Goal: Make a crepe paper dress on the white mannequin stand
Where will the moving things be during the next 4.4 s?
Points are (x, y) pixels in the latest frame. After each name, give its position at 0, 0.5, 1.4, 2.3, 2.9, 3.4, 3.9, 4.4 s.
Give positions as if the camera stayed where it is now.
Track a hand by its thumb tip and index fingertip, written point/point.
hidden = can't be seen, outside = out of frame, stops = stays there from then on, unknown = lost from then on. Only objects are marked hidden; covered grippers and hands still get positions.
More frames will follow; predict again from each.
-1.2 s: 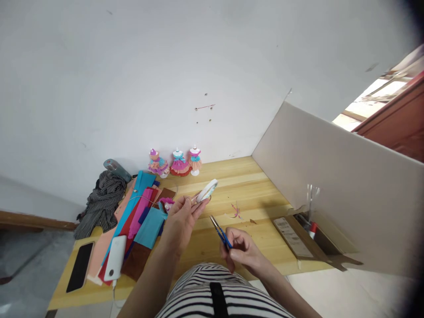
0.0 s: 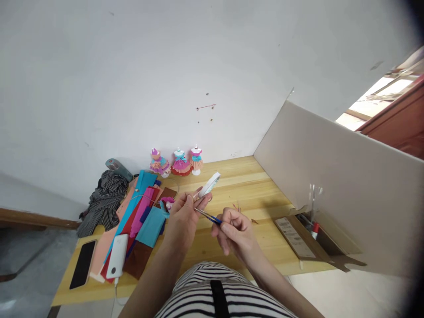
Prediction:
white tape roll: (209, 185) (216, 185) (206, 185) (210, 187) (209, 187) (208, 185) (194, 180) (202, 197)
blue thread snips: (210, 217) (207, 229) (214, 218) (213, 218) (211, 218) (211, 218) (210, 219) (214, 242)
left hand: (197, 193)/(196, 199) (199, 194)/(197, 200) (197, 199)/(196, 207) (200, 198)/(199, 207) (199, 199)/(198, 206) (199, 198)/(199, 204) (185, 189)/(182, 194) (189, 202)/(186, 209)
right hand: (221, 223)/(226, 230) (210, 230)/(205, 240) (211, 205)/(206, 216) (213, 207)/(207, 217) (208, 209)/(203, 217) (207, 208)/(206, 218) (205, 220)/(205, 224) (214, 219)/(213, 203)

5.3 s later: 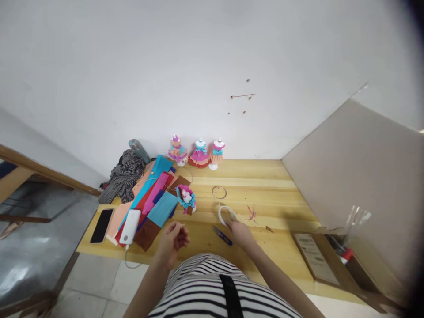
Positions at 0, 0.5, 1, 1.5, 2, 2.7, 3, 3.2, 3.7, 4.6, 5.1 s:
white tape roll: (227, 216) (226, 226) stops
mannequin stand with brown, blue and pink paper dress: (186, 198) (186, 198) (174, 190) hidden hidden hidden hidden hidden hidden hidden hidden
small cut strip of tape: (182, 226) (173, 226) hidden hidden hidden (201, 198) (182, 183) (186, 172) (180, 178) (167, 189) (186, 178)
left hand: (185, 222)/(182, 229) (175, 222)/(172, 229) (163, 230)/(161, 240) (163, 182)/(164, 188) (176, 164)/(179, 174) (195, 199)/(197, 216) (175, 189)/(183, 198) (178, 177)/(185, 185) (191, 189)/(200, 198) (159, 194)/(168, 201) (177, 180)/(182, 193)
right hand: (228, 227)/(226, 229) (201, 212)/(199, 201) (182, 203)/(183, 197) (188, 190)/(192, 200) (189, 189)/(195, 199) (188, 198)/(201, 209) (187, 195)/(198, 206) (187, 194)/(194, 203) (185, 196)/(204, 204) (183, 199)/(189, 209) (185, 209)/(191, 217)

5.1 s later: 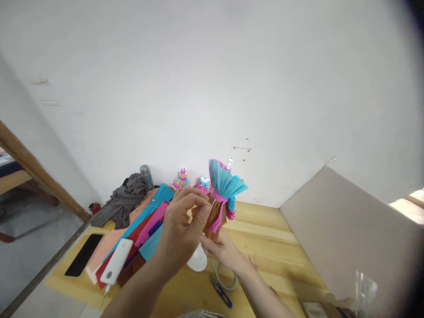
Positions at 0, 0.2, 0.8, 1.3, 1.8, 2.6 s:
small cut strip of tape: (213, 203) (215, 204) (225, 215) (221, 206) (222, 211) (223, 220)
left hand: (206, 204)/(209, 215) (210, 203)/(210, 215) (218, 215)/(218, 228) (215, 205)/(216, 218) (219, 205)/(220, 218) (215, 225)/(221, 232)
right hand: (199, 235)/(200, 247) (198, 235)/(196, 244) (203, 236)/(200, 232) (206, 229)/(209, 238) (205, 230)/(206, 238) (203, 230)/(203, 239)

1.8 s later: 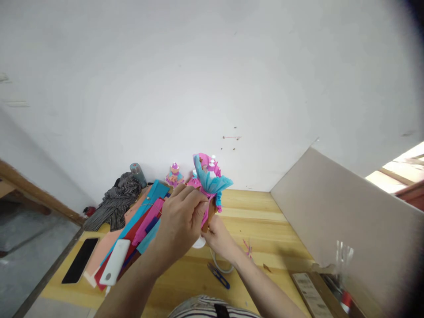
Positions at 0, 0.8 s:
small cut strip of tape: (207, 205) (207, 215)
left hand: (205, 199)/(207, 212) (199, 221)/(205, 228)

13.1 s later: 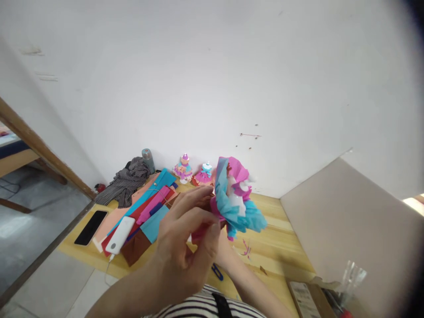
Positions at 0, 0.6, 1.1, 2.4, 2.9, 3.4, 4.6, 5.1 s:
mannequin stand with brown, blue and pink paper dress: (227, 203) (221, 193) (204, 178) (195, 182) (185, 186) (197, 184) (190, 207) hidden
small cut strip of tape: hidden (199, 208) (185, 180) (210, 213) (202, 220) (168, 226) (161, 192) hidden
left hand: (213, 224)/(226, 231) (184, 211)/(193, 203) (190, 206)/(163, 185) (200, 212)/(210, 215) (189, 220)/(195, 233) (173, 231)/(171, 234) (160, 195)/(157, 192) (170, 215)/(168, 216)
right hand: (199, 228)/(194, 232) (198, 218)/(192, 224) (197, 207)/(201, 219) (197, 211)/(199, 225) (195, 213)/(194, 223) (194, 212)/(197, 223) (188, 219)/(190, 227) unknown

